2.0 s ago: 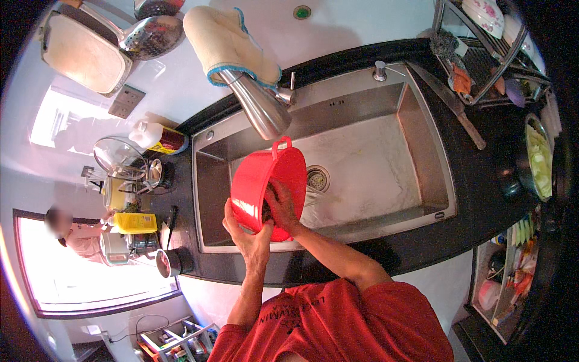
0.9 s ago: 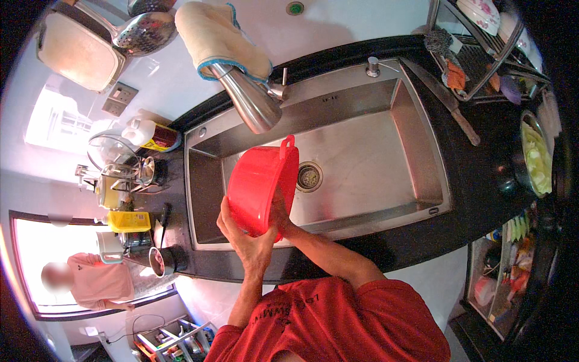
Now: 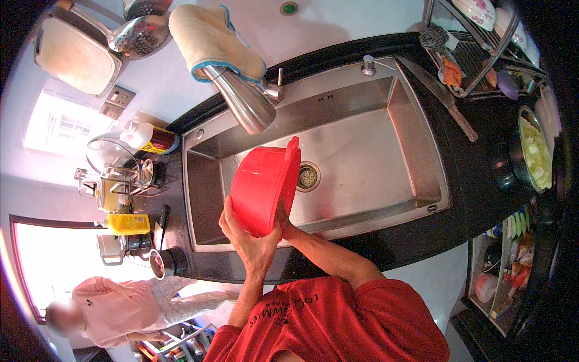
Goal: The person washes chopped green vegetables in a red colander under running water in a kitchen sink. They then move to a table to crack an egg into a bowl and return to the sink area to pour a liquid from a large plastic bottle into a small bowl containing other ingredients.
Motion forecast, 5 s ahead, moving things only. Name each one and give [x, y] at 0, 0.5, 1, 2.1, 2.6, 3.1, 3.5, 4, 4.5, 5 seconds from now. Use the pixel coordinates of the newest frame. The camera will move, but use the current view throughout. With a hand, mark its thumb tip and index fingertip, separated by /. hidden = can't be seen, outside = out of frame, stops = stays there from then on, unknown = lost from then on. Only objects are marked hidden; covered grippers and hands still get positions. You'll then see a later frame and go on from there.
red plastic colander: [265, 189] [265, 190] [263, 191] [266, 191] [243, 195] [219, 192] [224, 197] [226, 197] [231, 196] [241, 191]
left hand: [273, 222]/[229, 199] [274, 226]/[231, 201] [275, 225]/[230, 202] [278, 223]/[233, 201] [231, 230]/[230, 212] [209, 223]/[219, 204] [213, 227]/[222, 211] [213, 228]/[220, 215] [217, 225]/[225, 213] [224, 219]/[229, 204]
right hand: [256, 192]/[255, 182] [264, 195]/[254, 187] [271, 196]/[251, 193] [274, 191]/[248, 192] [242, 206]/[243, 187] [310, 157]/[309, 155] [315, 184]/[316, 183] [316, 184]/[317, 184] [326, 173]/[326, 173] [323, 174]/[317, 169]

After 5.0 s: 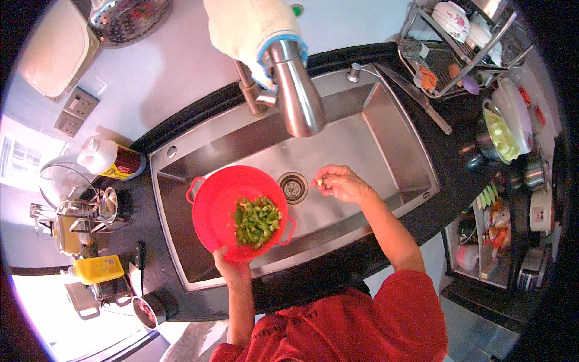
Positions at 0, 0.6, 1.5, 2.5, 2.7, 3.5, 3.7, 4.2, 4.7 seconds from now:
red plastic colander: [240, 213] [247, 214] [262, 206] [423, 181] [463, 176] [464, 166] stops
small vegetable scrap: [319, 182] [340, 181] hidden hidden [495, 196] [421, 177] hidden hidden hidden
left hand: [223, 248]/[222, 230] [230, 253]/[224, 231] [240, 247]/[240, 222] [389, 212]/[387, 188] [446, 197]/[440, 181] [406, 238]/[406, 230] [390, 274]/[389, 265] [385, 347]/[383, 340] [396, 359]/[396, 355]
right hand: [324, 181]/[316, 177] [343, 181]/[335, 178] [346, 177]/[344, 175] [458, 198]/[455, 193] [496, 195]/[495, 189] [425, 180]/[421, 177] [393, 192]/[388, 189] [427, 270]/[423, 268] [397, 321]/[391, 321]

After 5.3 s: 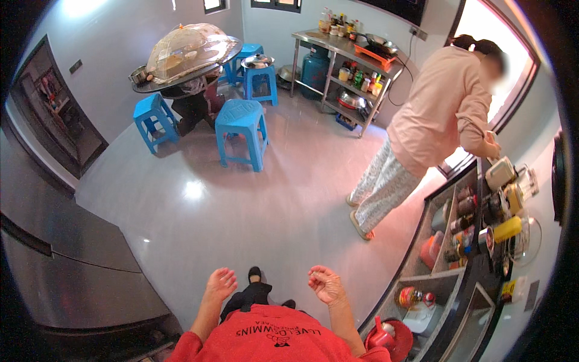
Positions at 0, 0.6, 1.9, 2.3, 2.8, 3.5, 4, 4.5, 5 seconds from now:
left hand: [223, 268]/[227, 270] [239, 164]/[242, 167] [315, 80]/[315, 82] [318, 72]/[319, 74] [301, 77]/[303, 80] [249, 106]/[251, 108] [247, 116]/[249, 117] [200, 152]/[202, 159] [174, 160]/[177, 162]
right hand: [317, 273]/[317, 268] [313, 175]/[312, 173] [351, 149]/[350, 152] [430, 90]/[429, 92] [338, 99]/[337, 99] [285, 72]/[282, 71] [267, 72]/[270, 73] [225, 108]/[223, 111] [188, 116]/[189, 119]

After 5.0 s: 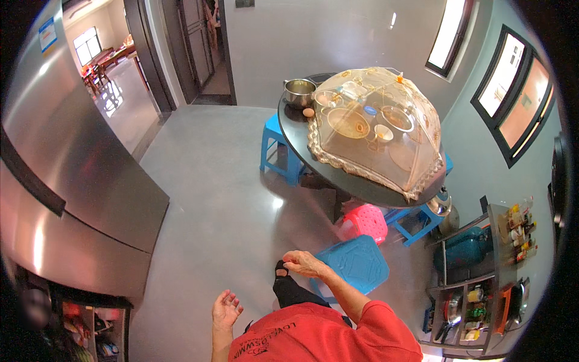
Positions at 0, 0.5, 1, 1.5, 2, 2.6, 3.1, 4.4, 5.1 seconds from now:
left hand: [225, 293]/[227, 293] [221, 215]/[223, 217] [210, 164]/[212, 167] [248, 92]/[249, 95] [320, 84]/[322, 80] [331, 91]/[331, 89] stops
right hand: [287, 265]/[287, 262] [292, 177]/[292, 176] [306, 124]/[308, 116] [309, 126]/[312, 120] [307, 127]/[311, 123] [303, 125]/[313, 122] [308, 122]/[312, 122] [308, 122]/[317, 121] [310, 122]/[318, 122]

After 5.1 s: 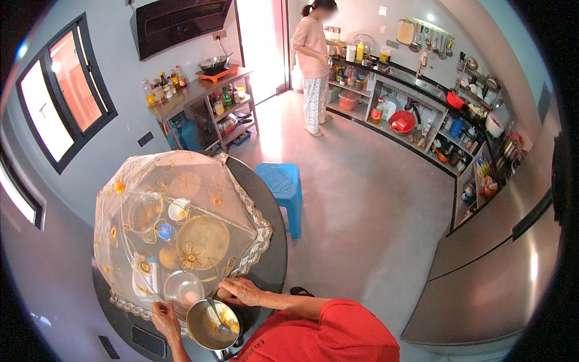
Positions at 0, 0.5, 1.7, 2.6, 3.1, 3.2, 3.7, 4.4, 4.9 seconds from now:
egg: [223, 293] [224, 295] [219, 286] hidden hidden hidden hidden [185, 284] [185, 284]
left hand: [170, 303]/[166, 309] [168, 304]/[164, 309] [147, 293]/[144, 298] [143, 302]/[142, 310] [150, 296]/[149, 303] [152, 294]/[151, 302] [167, 299]/[162, 303] [205, 354]/[205, 356] outside
right hand: [227, 298]/[222, 286] [228, 299]/[221, 287] [224, 291]/[218, 280] [196, 290]/[187, 283] [211, 299]/[203, 295] [212, 287]/[207, 285] [225, 284]/[225, 290] [247, 312]/[241, 303] [239, 315]/[234, 304]

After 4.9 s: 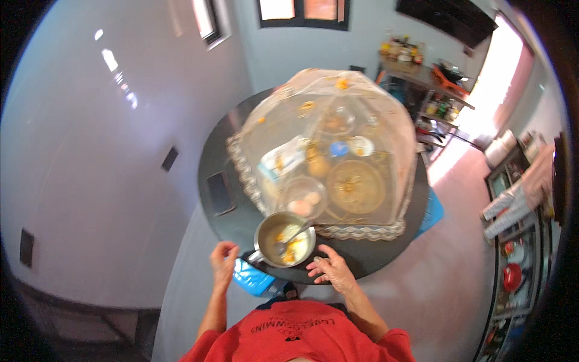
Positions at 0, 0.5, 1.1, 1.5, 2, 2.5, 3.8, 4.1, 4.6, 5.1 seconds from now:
left hand: [236, 248]/[234, 247] [377, 279]/[378, 274] [443, 298]/[433, 300] [455, 269]/[453, 259] [472, 297]/[472, 292] [490, 284]/[488, 279] [517, 304]/[517, 302] [522, 304]/[522, 302] unknown
right hand: [317, 259]/[320, 248] [411, 307]/[409, 306] [435, 358]/[432, 357] [466, 322]/[465, 320] [456, 346]/[454, 349] [491, 321]/[489, 322] [502, 338]/[500, 341] unknown

